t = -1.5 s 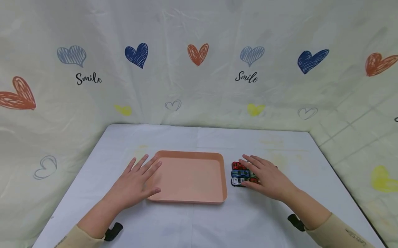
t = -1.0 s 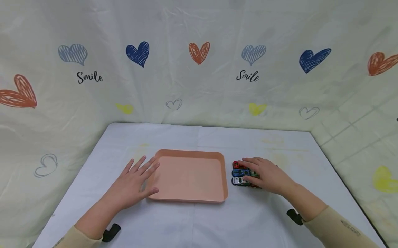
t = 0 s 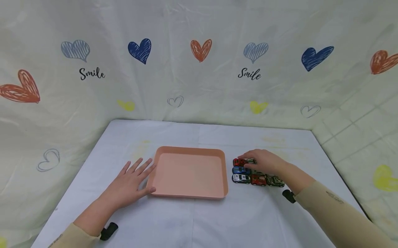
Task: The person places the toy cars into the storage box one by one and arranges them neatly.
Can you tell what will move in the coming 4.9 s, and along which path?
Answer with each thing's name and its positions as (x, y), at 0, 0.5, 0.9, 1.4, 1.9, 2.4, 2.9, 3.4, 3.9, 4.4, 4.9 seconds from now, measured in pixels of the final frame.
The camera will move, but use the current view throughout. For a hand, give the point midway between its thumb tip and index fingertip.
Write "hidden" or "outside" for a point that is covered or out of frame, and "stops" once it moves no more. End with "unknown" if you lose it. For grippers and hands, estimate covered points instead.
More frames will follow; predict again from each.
red toy car: (240, 163) (240, 163) (240, 162) (240, 162) (239, 158) (231, 155) (215, 154) (201, 156) (184, 163) (178, 175) (175, 177)
right hand: (247, 163) (244, 162) (244, 163) (244, 163) (243, 158) (235, 155) (219, 154) (204, 156) (187, 163) (179, 174) (177, 177)

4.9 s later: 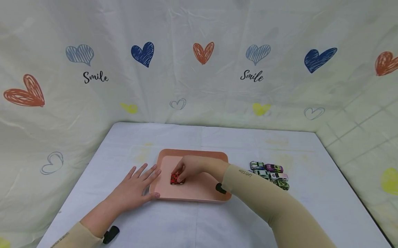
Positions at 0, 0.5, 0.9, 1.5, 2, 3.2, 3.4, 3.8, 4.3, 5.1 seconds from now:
right hand: (180, 179) (177, 181) (174, 183) (175, 183) (177, 182) (209, 160) (224, 162) (243, 167) (247, 171) (248, 173)

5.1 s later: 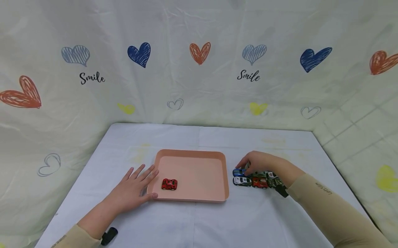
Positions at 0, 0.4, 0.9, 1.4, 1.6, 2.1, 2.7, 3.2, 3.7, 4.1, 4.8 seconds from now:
blue toy car: (241, 172) (240, 170) (239, 164) (230, 159) (223, 159) (201, 159) (186, 164) (177, 169) (173, 170) stops
right hand: (246, 173) (244, 170) (242, 163) (234, 159) (227, 159) (206, 159) (189, 163) (180, 168) (176, 170) (175, 170) (178, 165)

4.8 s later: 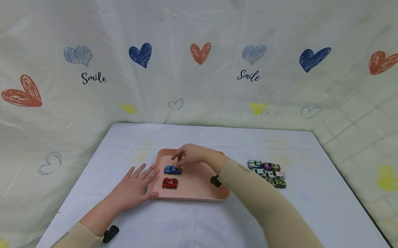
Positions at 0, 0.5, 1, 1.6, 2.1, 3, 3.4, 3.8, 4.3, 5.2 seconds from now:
white and black toy car: (242, 180) (242, 180) (242, 180) (242, 180) (242, 179) (241, 178) (243, 172) (241, 162) (231, 157) (193, 156)
right hand: (179, 164) (193, 154) (219, 153) (244, 167) (246, 178) (247, 179) (248, 173) (247, 163) (236, 157) (197, 156)

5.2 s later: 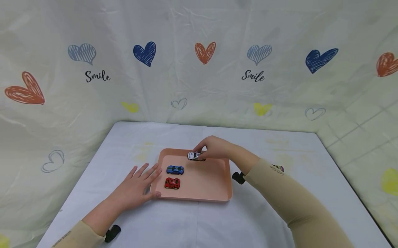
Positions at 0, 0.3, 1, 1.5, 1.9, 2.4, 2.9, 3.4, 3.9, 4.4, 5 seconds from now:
white and black toy car: (197, 156) (188, 157) (182, 161) (179, 160) stops
right hand: (200, 157) (191, 158) (186, 161) (182, 161) (181, 161) (182, 160) (191, 151) (212, 148) (239, 157) (260, 162) (263, 165)

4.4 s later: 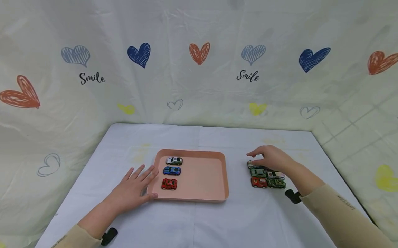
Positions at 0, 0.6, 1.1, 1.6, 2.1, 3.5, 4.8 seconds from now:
white toy car with green stripes: (255, 165) (255, 164) (254, 164) (253, 163) (253, 159) (209, 170) (191, 185)
right hand: (255, 161) (259, 163) (258, 164) (256, 163) (257, 159) (211, 170) (194, 186)

